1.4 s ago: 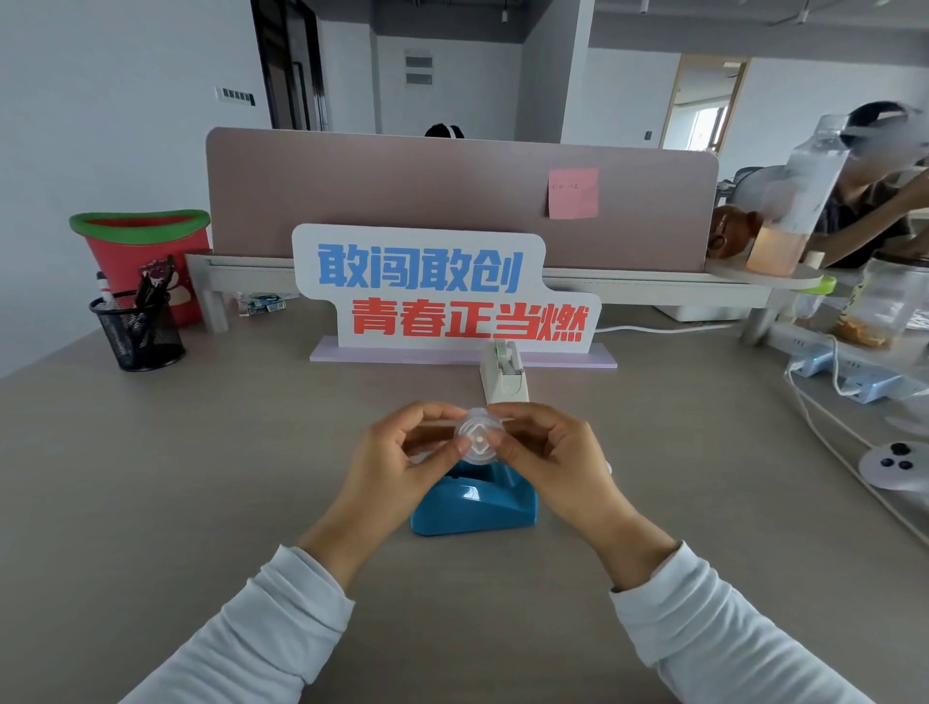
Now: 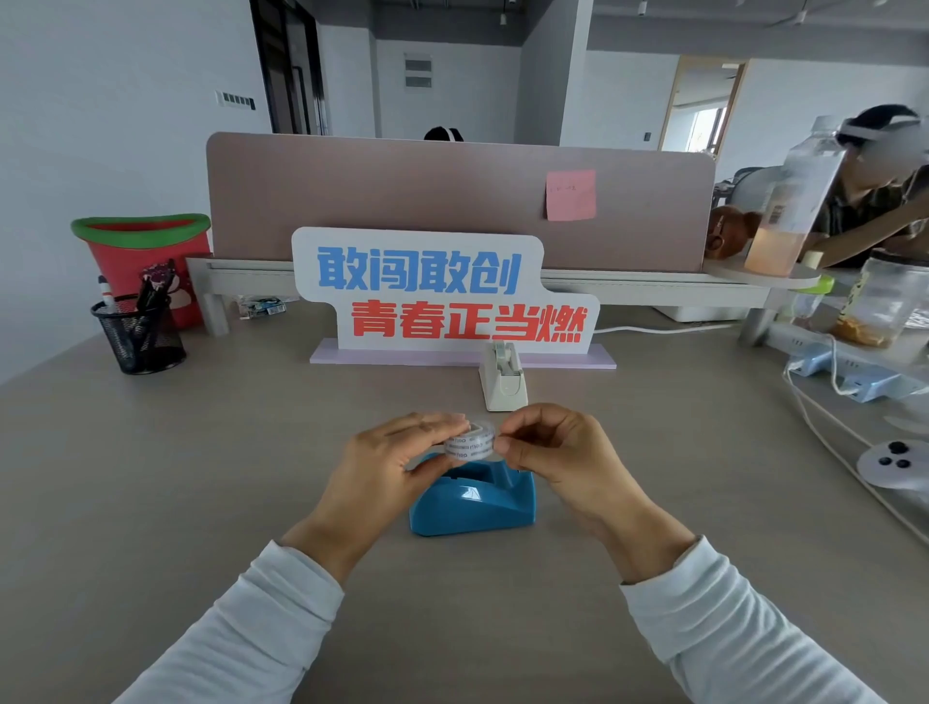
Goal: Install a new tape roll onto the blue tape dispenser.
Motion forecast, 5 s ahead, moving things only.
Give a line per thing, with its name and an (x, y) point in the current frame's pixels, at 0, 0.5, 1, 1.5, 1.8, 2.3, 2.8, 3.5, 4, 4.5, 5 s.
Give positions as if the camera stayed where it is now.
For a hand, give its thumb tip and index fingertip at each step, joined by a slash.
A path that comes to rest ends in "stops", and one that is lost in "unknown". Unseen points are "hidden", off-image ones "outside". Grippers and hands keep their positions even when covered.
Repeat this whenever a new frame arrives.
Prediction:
clear tape roll on spool: (472, 441) (472, 437) (466, 434) (473, 435) (472, 439) (467, 437) (454, 451) (456, 468) stops
left hand: (460, 461)/(465, 414) (461, 456)/(468, 407) (457, 436)/(462, 397) (471, 462)/(482, 414) (473, 457)/(474, 408) (467, 463)/(466, 426) (456, 471)/(451, 447) (453, 466)/(469, 452) (459, 463)/(472, 453) (469, 487)/(490, 457) (470, 500)/(475, 449)
right hand: (492, 450)/(497, 436) (503, 438)/(498, 423) (486, 449)/(475, 404) (502, 440)/(487, 424) (497, 431)/(490, 431) (497, 429)/(490, 442) (492, 436)/(492, 444) (484, 449)/(485, 457) (482, 452)/(486, 459) (508, 446)/(510, 457) (526, 452)/(520, 467)

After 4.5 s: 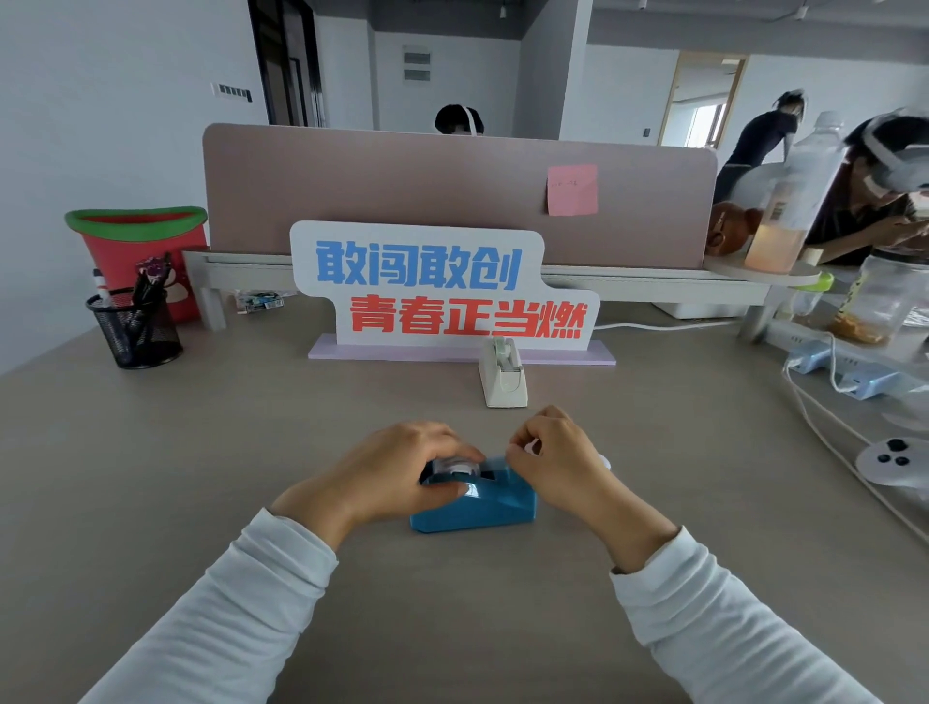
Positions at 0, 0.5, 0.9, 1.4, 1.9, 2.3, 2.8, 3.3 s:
clear tape roll on spool: (454, 469) (458, 463) (457, 465) (457, 464) (457, 464) (457, 465) (444, 415) (439, 362)
blue tape dispenser: (473, 498) (476, 494) (476, 494) (475, 494) (475, 494) (474, 493) (446, 450) (435, 386)
left hand: (470, 484)/(491, 454) (470, 496)/(476, 445) (470, 496)/(479, 447) (470, 499)/(481, 432) (468, 500)/(475, 432) (461, 512)/(468, 429) (417, 434)/(407, 412) (404, 384)/(422, 360)
right hand: (508, 443)/(510, 453) (526, 448)/(520, 463) (536, 453)/(531, 465) (525, 457)/(520, 468) (525, 467)/(522, 461) (505, 484)/(493, 436) (441, 471)/(461, 428) (434, 413)/(454, 373)

